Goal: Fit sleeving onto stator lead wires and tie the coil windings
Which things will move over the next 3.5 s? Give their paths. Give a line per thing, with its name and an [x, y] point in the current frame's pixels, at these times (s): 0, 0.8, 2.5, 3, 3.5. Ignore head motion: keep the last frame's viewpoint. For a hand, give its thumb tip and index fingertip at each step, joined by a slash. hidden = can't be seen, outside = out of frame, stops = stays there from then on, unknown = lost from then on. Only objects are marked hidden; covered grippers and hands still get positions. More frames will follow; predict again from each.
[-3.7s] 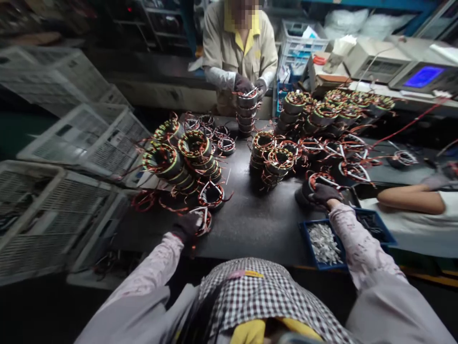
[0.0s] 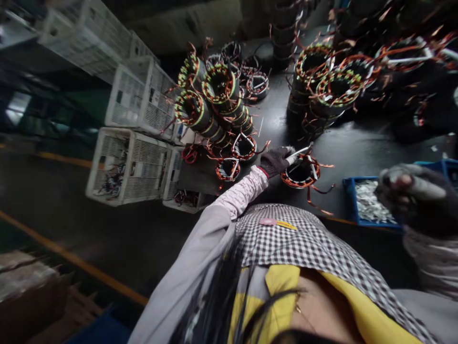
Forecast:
left hand: [292, 160]/[293, 159] [296, 159]/[297, 157] [286, 170]/[282, 170] [303, 171]/[293, 176] [296, 177]/[296, 174]
right hand: [368, 187]/[370, 192] [287, 175]/[293, 175] [289, 175]/[292, 175] [297, 176]/[295, 175] [372, 193]/[368, 190]

